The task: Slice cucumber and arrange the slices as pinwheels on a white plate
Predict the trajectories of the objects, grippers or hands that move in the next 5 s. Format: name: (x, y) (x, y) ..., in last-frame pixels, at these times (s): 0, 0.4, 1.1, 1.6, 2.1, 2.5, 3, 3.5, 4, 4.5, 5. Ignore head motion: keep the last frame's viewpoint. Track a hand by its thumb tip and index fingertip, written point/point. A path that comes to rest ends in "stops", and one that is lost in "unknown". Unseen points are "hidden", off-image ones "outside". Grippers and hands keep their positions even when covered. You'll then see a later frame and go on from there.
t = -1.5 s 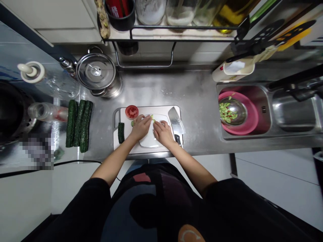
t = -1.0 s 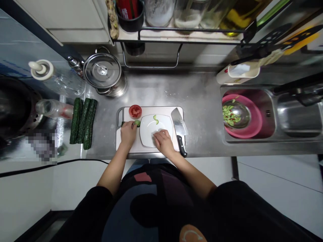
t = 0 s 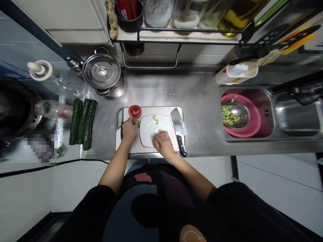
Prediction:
thin cucumber slice: (137, 123) (137, 123) (138, 124) (146, 125) (156, 121) stops
left hand: (135, 123)/(135, 120) (135, 124)/(137, 121) (136, 123)/(136, 122) (147, 125)/(144, 123) (152, 122)/(154, 122) (152, 122)/(154, 122) (152, 122)/(154, 122) (154, 121)/(153, 123) stops
right hand: (154, 139)/(150, 138) (154, 139)/(150, 138) (141, 125)/(137, 121) (147, 125)/(148, 125) (159, 121)/(159, 120) (160, 118)/(158, 119) (159, 118)/(157, 118) (159, 117)/(157, 118) (160, 117)/(158, 118) (161, 120)/(157, 121) (158, 121)/(152, 119)

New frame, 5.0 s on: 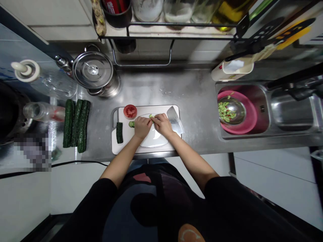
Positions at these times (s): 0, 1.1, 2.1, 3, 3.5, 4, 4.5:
thin cucumber slice: hidden hidden hidden hidden (133, 124) (143, 130) (160, 133)
left hand: (150, 119)/(149, 123) (151, 119)/(150, 121) (151, 120)/(152, 119) (140, 122)/(142, 120) (130, 124)/(131, 123) (145, 129)/(141, 130) (158, 135)/(157, 131)
right hand: (154, 121)/(148, 119) (155, 122)/(151, 118) (156, 122)/(152, 119) (155, 124)/(151, 120) (145, 144)/(139, 140) (151, 136)/(149, 132) (162, 132)/(163, 132)

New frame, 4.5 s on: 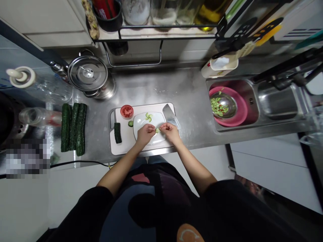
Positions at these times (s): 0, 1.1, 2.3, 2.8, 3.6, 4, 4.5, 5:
thin cucumber slice: (157, 130) (159, 126) stops
left hand: (155, 132)/(155, 128) (157, 131)/(159, 128) (160, 132)/(162, 126) (160, 132)/(162, 127) (157, 133)/(159, 128) (157, 134)/(160, 128) (143, 128)/(146, 124) (131, 123)/(131, 123)
right hand: (159, 128)/(160, 129) (160, 133)/(158, 127) (163, 132)/(161, 125) (163, 131)/(161, 126) (166, 130)/(161, 124) (166, 130)/(161, 125) (166, 130)/(161, 124) (159, 137)/(154, 132)

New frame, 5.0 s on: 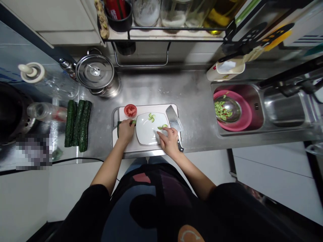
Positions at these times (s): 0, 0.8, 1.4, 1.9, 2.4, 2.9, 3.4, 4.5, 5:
thin cucumber slice: (134, 122) (138, 124) (159, 130) (165, 127) stops
thin cucumber slice: hidden hidden hidden hidden hidden hidden hidden (134, 123) (150, 140)
left hand: (134, 122)/(134, 122) (139, 123)/(137, 123) (154, 131)/(157, 131) (162, 127)/(162, 128) (162, 126)/(162, 127) (158, 128)/(162, 127) (157, 129)/(162, 128) (132, 123)/(132, 124) (153, 139)/(149, 137)
right hand: (161, 138)/(156, 133) (156, 132)/(152, 128) (161, 132)/(162, 132) (167, 128)/(165, 129) (167, 128)/(164, 129) (167, 130)/(164, 130) (163, 134)/(161, 130) (154, 139)/(151, 136) (152, 137)/(149, 137)

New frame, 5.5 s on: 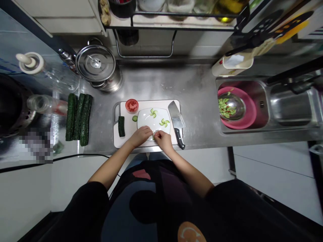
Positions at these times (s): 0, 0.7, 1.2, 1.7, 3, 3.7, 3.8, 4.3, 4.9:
thin cucumber slice: hidden hidden hidden hidden (134, 118) (144, 125) (151, 129) (154, 132) (153, 135)
left hand: (151, 133)/(152, 136) (148, 137)/(152, 136) (147, 139)/(152, 137) (148, 140)/(153, 136) (134, 119)/(133, 118) (147, 124)/(142, 124) (153, 129)/(147, 129) (151, 134)/(152, 133) (150, 138)/(153, 139)
right hand: (156, 136)/(155, 138) (154, 144)/(151, 140) (154, 144)/(151, 140) (155, 144)/(152, 140) (163, 139)/(159, 136) (157, 130)/(155, 127) (154, 130)/(153, 127) (156, 131)/(157, 130) (157, 132)/(155, 135)

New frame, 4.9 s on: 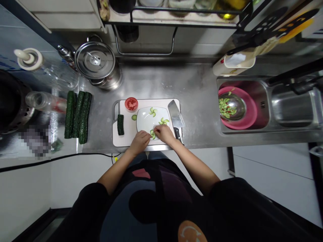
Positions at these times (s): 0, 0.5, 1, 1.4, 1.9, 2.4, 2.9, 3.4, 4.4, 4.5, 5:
thin cucumber slice: hidden hidden hidden hidden hidden (134, 117) (134, 118) (134, 117) (141, 123) stops
left hand: (149, 137)/(152, 138) (148, 137)/(151, 138) (148, 139)/(151, 138) (147, 140)/(151, 138) (143, 134)/(147, 132) (134, 117)/(132, 117) (132, 118)/(131, 115) (131, 117)/(132, 114) (137, 124)/(140, 124) (138, 124)/(141, 126) (139, 129)/(142, 126)
right hand: (156, 131)/(154, 134) (155, 131)/(154, 134) (157, 131)/(155, 132) (156, 139)/(152, 134) (157, 139)/(153, 133) (158, 139)/(153, 135) (156, 137)/(152, 133) (161, 132)/(157, 129) (143, 123)/(142, 122) stops

